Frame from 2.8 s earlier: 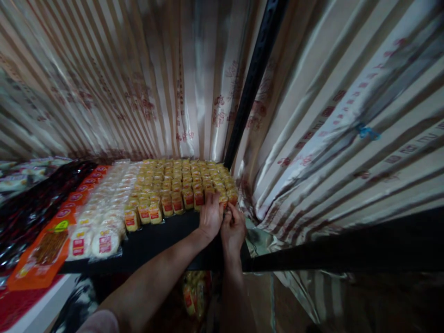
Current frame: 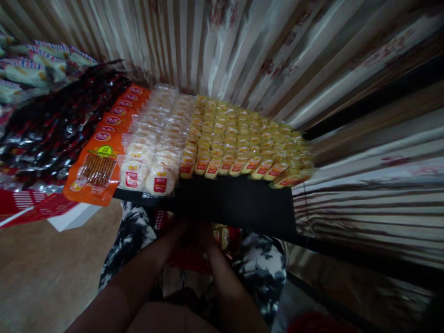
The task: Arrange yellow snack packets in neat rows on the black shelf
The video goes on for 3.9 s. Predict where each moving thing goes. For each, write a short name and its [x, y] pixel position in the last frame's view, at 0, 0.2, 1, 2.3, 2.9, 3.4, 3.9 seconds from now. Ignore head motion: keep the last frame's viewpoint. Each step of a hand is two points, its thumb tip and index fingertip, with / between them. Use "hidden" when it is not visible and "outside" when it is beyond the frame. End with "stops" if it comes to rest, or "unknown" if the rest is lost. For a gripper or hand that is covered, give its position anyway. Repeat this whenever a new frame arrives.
yellow snack packet with red label: hidden hidden [200, 229] [249, 168] stops

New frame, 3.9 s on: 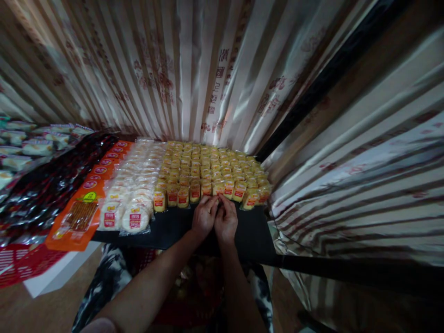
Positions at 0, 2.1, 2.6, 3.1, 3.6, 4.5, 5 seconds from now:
yellow snack packet with red label: hidden hidden [164, 284] [168, 279] [183, 257] [239, 201] [240, 200]
left hand: [215, 203]/[219, 198] [155, 282]/[161, 271] [155, 278]/[159, 281] [155, 272]/[160, 271] [175, 261]/[174, 234] [235, 202]/[243, 192] [239, 203]/[242, 191]
right hand: [223, 206]/[218, 195] [167, 292]/[163, 288] [174, 286]/[173, 272] [180, 296]/[176, 278] [197, 271]/[197, 252] [250, 220]/[246, 210] [248, 216]/[243, 206]

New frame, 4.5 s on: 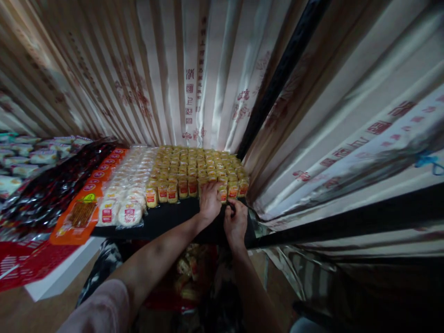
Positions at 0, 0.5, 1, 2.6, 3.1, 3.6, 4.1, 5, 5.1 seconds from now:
yellow snack packet with red label: hidden hidden hidden hidden hidden [155, 265] [182, 243] [214, 192] [214, 192]
left hand: [218, 194]/[225, 185] [221, 195]/[223, 183] [221, 204]/[225, 194] unknown
right hand: [231, 207]/[228, 200] [230, 205]/[226, 198] [230, 204]/[227, 197] [166, 259]/[162, 257] unknown

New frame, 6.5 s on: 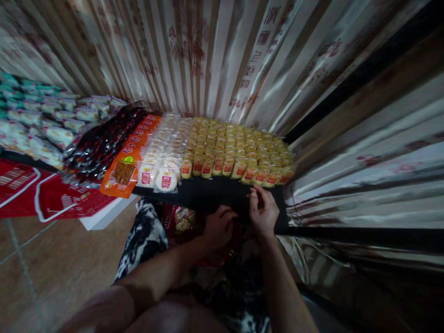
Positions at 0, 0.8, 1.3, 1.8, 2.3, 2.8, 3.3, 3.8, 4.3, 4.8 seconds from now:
yellow snack packet with red label: hidden hidden hidden hidden [195, 230] [218, 204] [240, 179] [242, 174] stops
left hand: [230, 221]/[239, 217] [197, 243]/[202, 243] unknown

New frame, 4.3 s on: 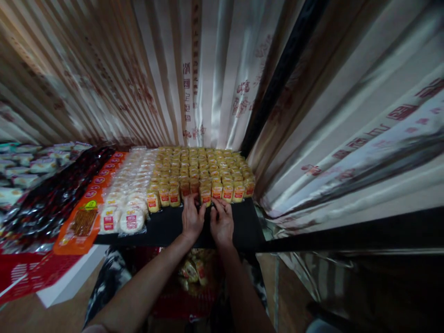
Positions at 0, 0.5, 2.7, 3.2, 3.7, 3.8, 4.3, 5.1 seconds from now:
yellow snack packet with red label: hidden hidden hidden hidden hidden [174, 256] [173, 251] [180, 220]

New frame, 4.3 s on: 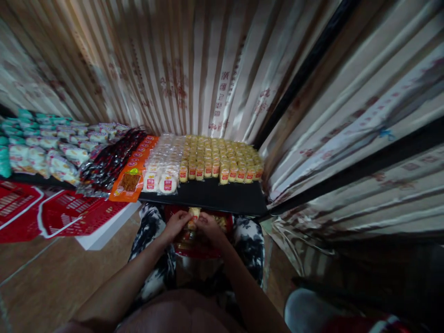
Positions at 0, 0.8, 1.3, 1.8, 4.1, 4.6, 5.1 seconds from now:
yellow snack packet with red label: [194, 217] [204, 194] [218, 177] stops
left hand: [193, 214]/[191, 218] [200, 196]/[198, 184] [214, 176]/[217, 170] [217, 172]/[221, 165] unknown
right hand: [193, 220]/[193, 219] [214, 205]/[212, 200] [229, 187]/[224, 182] [230, 185]/[227, 179] unknown

